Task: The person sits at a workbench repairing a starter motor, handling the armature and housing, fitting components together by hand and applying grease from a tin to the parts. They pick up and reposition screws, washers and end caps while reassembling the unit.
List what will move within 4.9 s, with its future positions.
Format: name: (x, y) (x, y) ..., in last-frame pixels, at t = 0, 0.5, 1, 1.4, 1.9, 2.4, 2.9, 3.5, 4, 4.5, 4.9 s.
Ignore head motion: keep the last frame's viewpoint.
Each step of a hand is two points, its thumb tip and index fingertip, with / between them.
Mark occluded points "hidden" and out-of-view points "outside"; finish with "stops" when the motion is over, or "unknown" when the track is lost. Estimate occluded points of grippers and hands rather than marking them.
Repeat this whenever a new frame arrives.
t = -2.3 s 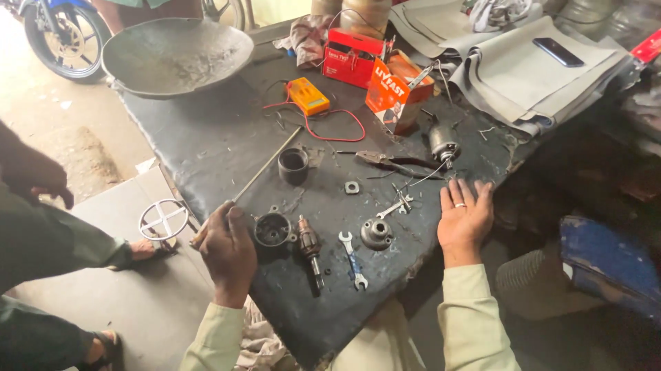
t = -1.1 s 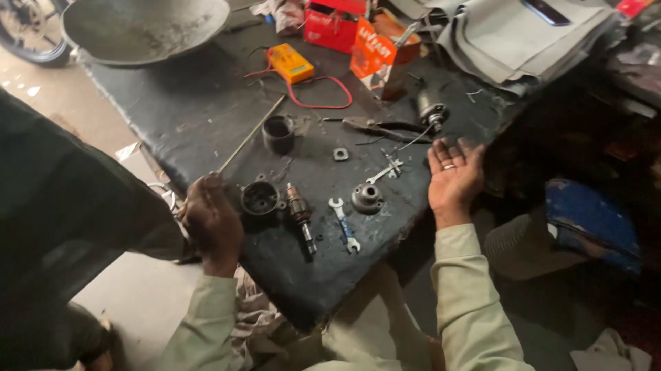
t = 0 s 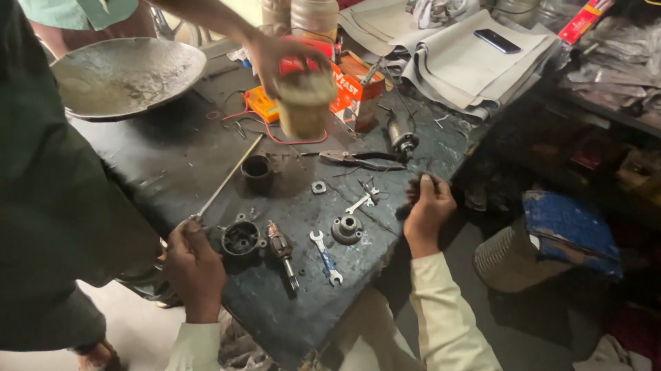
yellow grease tub: (306, 111) (306, 162) (287, 135) (151, 188) (152, 206) (149, 215) (148, 239) (158, 220) (124, 177) (152, 179) (157, 185)
round cream tub lid: (307, 85) (309, 143) (300, 109) (194, 159) (206, 184) (205, 196) (288, 141) (303, 158) stops
left hand: (194, 223)/(196, 222) (196, 224)/(195, 222) (153, 227)/(169, 216) (120, 194)/(171, 166) (147, 200)/(162, 174) (137, 207)/(179, 186) (93, 235)/(166, 203) (125, 211)/(174, 193) (94, 167)/(145, 154) (137, 179)/(148, 192) (134, 194)/(138, 199)
right hand: (425, 178)/(421, 176) (316, 171)/(330, 123) (279, 134)/(298, 76) (173, 197)/(175, 131) (212, 231)/(169, 138) (223, 245)/(164, 159) (281, 173)/(280, 110) (240, 262)/(211, 231) (288, 216)/(279, 190) (267, 253)/(271, 200) (283, 252)/(292, 196)

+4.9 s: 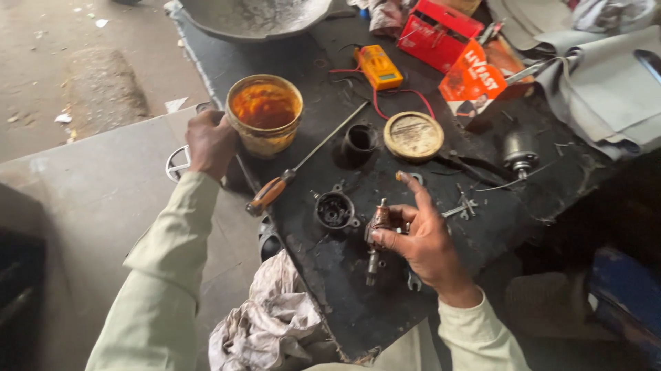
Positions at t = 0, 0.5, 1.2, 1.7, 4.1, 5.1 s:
copper-wound motor armature: (377, 236) (357, 275) (360, 342) (368, 335) (305, 300) (400, 262)
left hand: (230, 113)/(229, 118) (355, 300)/(355, 276) (333, 328)/(343, 291) (327, 336)/(334, 298) (267, 306)/(265, 298) (421, 268)/(416, 237)
right hand: (377, 235)/(399, 175) (361, 285)/(392, 219) (391, 305)/(379, 283) (386, 315)/(381, 308) (399, 314)/(397, 309) (432, 264)/(431, 255)

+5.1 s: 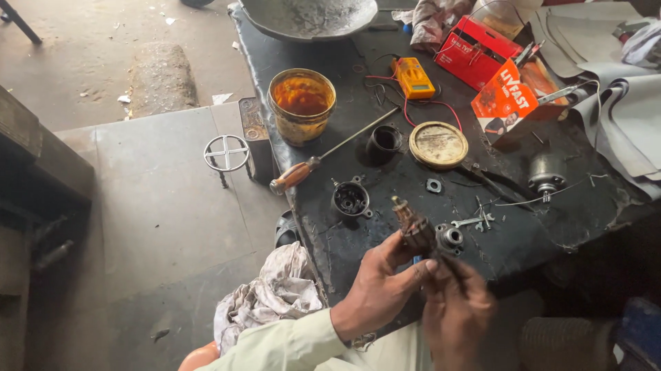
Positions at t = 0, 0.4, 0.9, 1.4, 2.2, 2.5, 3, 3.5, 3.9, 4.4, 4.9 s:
copper-wound motor armature: (417, 233) (386, 212) (367, 199) (336, 192) (344, 199) (351, 202) (351, 193) (348, 194) (346, 194) (343, 191) (341, 190)
dark round brush housing: (351, 201) (351, 201) (339, 204) (341, 208) (342, 212) (344, 214) (342, 204) (339, 206) (338, 205) stops
left hand: (434, 264)/(433, 237) (326, 231)/(318, 210) (344, 233)/(320, 181) (343, 232)/(330, 186) (347, 229)/(334, 185) (350, 232)/(339, 190) (346, 226)/(340, 183) (342, 227)/(335, 183) (342, 227)/(333, 184) (338, 227)/(333, 182) (338, 224)/(330, 178)
right hand: (445, 268)/(444, 260) (426, 211)/(422, 204) (401, 189)/(398, 184) (349, 184)/(352, 175) (355, 186)/(368, 187) (363, 188)/(383, 188) (361, 183)/(370, 163) (360, 182)/(369, 173) (350, 177)/(377, 176) (352, 183)/(362, 176) (349, 180)/(356, 159)

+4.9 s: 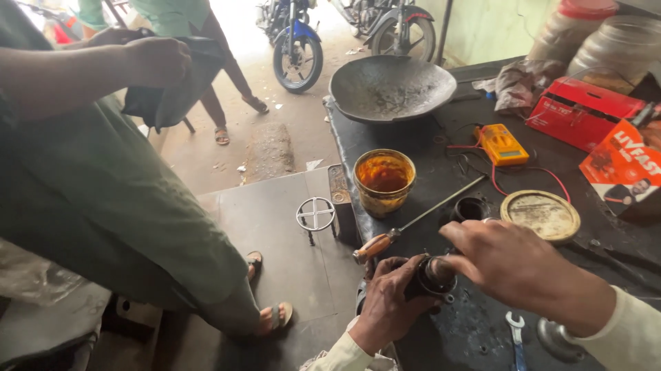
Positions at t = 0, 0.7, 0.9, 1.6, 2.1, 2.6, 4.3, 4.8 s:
copper-wound motor armature: (439, 272) (439, 267) (440, 268) (442, 266) (442, 271) (441, 270) (454, 269) (454, 269)
dark round brush housing: (431, 282) (433, 278) (434, 279) (436, 279) (437, 282) (433, 285) (449, 289) (449, 289)
dirty white rag: (346, 359) (346, 359) (346, 359) (346, 359) (346, 359) (346, 359) hidden (391, 361)
right hand: (447, 262)/(454, 239) (444, 253)/(472, 256) (449, 259)/(461, 256) (446, 249)/(467, 245) (452, 257)/(454, 242) (456, 257)/(459, 247) (538, 332)/(520, 277) (406, 362)/(406, 332)

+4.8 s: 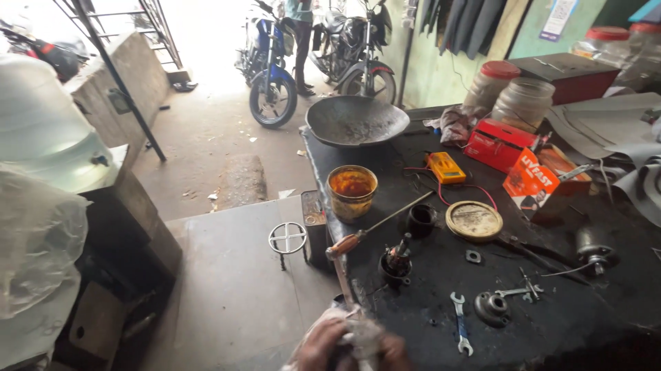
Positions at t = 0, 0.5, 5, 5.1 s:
dirty white rag: (346, 335) (335, 306) (401, 293) (446, 320)
left hand: (347, 346)/(350, 323) (329, 304)/(331, 291) (400, 305)/(410, 290) (431, 340)/(449, 323)
right hand: (360, 344)/(360, 319) (344, 363)/(343, 336) unknown

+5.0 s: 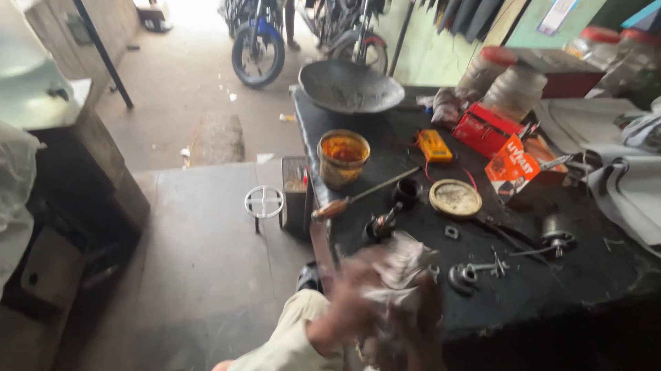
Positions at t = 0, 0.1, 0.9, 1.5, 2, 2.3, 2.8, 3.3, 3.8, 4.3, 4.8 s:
dirty white rag: (398, 273) (442, 301) (445, 341) (382, 336) (545, 342) outside (609, 228) stops
silver motor end cap: (464, 277) (464, 277) (464, 277) (464, 277) (464, 277) (464, 277) (469, 280) (476, 296) (392, 292) stops
square metal washer: (451, 233) (451, 233) (451, 233) (451, 233) (451, 233) (451, 233) (451, 233) (451, 233) (454, 241) (446, 265) (425, 288)
left hand: (393, 285)/(403, 272) (420, 321)/(438, 306) (441, 365)/(449, 337) (375, 354)/(372, 312) (397, 368)/(410, 347) (358, 331)/(363, 311) (358, 313)/(360, 292) (412, 313)/(409, 280) (399, 321)/(385, 272) (393, 323)/(382, 273) (393, 328)/(383, 277)

